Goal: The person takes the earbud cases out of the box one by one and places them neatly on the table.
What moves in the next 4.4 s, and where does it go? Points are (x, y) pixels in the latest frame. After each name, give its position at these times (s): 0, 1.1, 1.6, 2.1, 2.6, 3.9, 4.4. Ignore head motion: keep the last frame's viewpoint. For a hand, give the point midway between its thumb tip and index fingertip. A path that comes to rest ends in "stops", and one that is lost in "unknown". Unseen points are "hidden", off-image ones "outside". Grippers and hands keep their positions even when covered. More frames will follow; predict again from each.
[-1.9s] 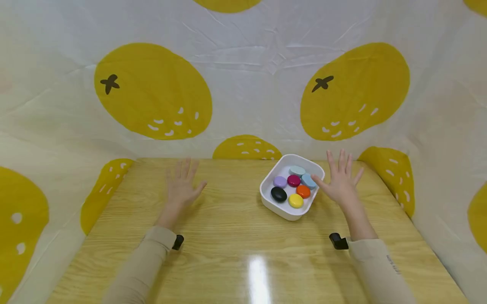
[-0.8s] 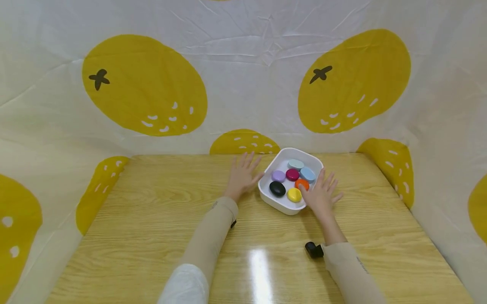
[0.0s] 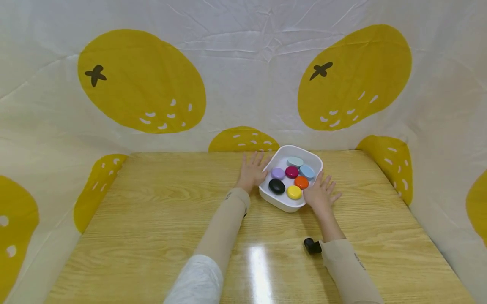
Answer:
white plastic box: (291, 179) (292, 192) (295, 204) (299, 212) (301, 216) stops
lavender earbud case: (278, 173) (274, 191) (277, 204) (279, 212) (280, 216) hidden hidden
black earbud case: (277, 186) (282, 206) (287, 219) (290, 228) (293, 233) stops
magenta earbud case: (292, 171) (286, 183) (286, 194) (288, 200) stops
pale green earbud case: (295, 161) (282, 171) (282, 180) (283, 187) (286, 190) stops
yellow earbud case: (294, 193) (300, 204) (304, 214) (308, 222) (310, 227) stops
orange earbud case: (301, 182) (300, 191) (302, 199) (304, 206) (307, 211) stops
left hand: (269, 163) (267, 187) (270, 202) (273, 212) (274, 216) (293, 224) (291, 221)
right hand: (317, 181) (315, 185) (318, 193) (320, 200) (324, 205) (324, 205) unknown

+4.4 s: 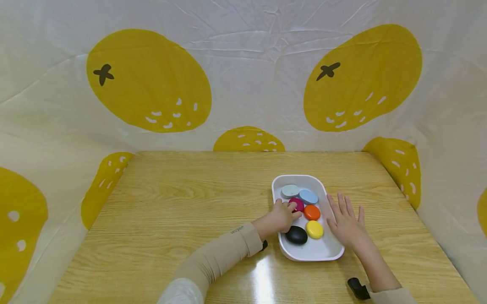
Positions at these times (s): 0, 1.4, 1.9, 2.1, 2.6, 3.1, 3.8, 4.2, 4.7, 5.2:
black earbud case: (296, 235) (296, 235) (296, 235) (296, 235) (296, 235) (296, 235) (296, 235) (300, 237) (300, 238) (300, 224)
left hand: (296, 222) (267, 190) (262, 198) (262, 198) (266, 189) (290, 195) (310, 240) (308, 246) (307, 246) (308, 232)

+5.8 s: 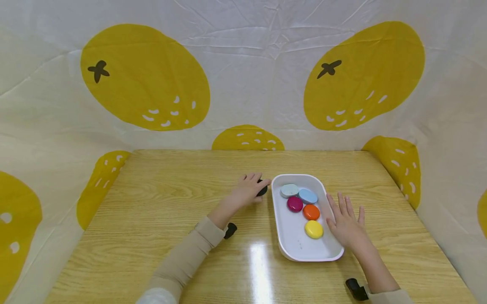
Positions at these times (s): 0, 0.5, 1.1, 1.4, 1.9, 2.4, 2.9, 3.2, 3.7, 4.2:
black earbud case: (260, 187) (237, 190) (235, 194) stops
magenta earbud case: (294, 203) (294, 203) (294, 203) (294, 203) (294, 203) (294, 203) (298, 205) (299, 205) (298, 208) (288, 194)
left hand: (267, 193) (241, 196) (240, 198) (242, 195) (280, 191) (303, 204) (303, 211) (303, 211) (303, 212) (292, 198)

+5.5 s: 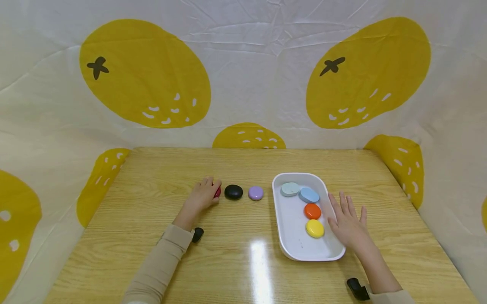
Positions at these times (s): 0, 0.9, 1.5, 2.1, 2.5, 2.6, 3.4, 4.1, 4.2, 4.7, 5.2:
pale green earbud case: (291, 189) (291, 189) (291, 189) (294, 188) hidden hidden hidden (284, 175) (272, 175) (225, 185) (194, 191)
left hand: (218, 192) (248, 178) (296, 189) (300, 193) (298, 196) (298, 196) (299, 195) (286, 182) (276, 181) (228, 188) (196, 193)

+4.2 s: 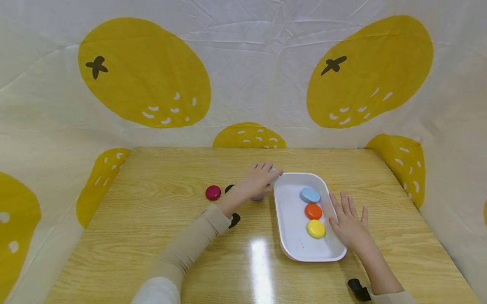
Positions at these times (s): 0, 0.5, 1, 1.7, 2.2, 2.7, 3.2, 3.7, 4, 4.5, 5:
pale green earbud case: (272, 175) (225, 185) (195, 191) (195, 195) (194, 195) stops
left hand: (277, 181) (228, 188) (196, 193) (197, 198) (216, 186) (273, 200) (308, 226) (317, 237) (318, 238) (319, 240) (318, 236)

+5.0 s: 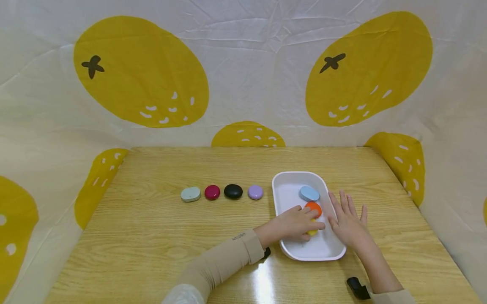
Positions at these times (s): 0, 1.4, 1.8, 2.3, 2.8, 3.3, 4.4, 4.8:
yellow earbud case: (312, 227) (260, 209) stops
left hand: (317, 234) (264, 212) (264, 214) (267, 210) (295, 202) (312, 211) (318, 217) (316, 218)

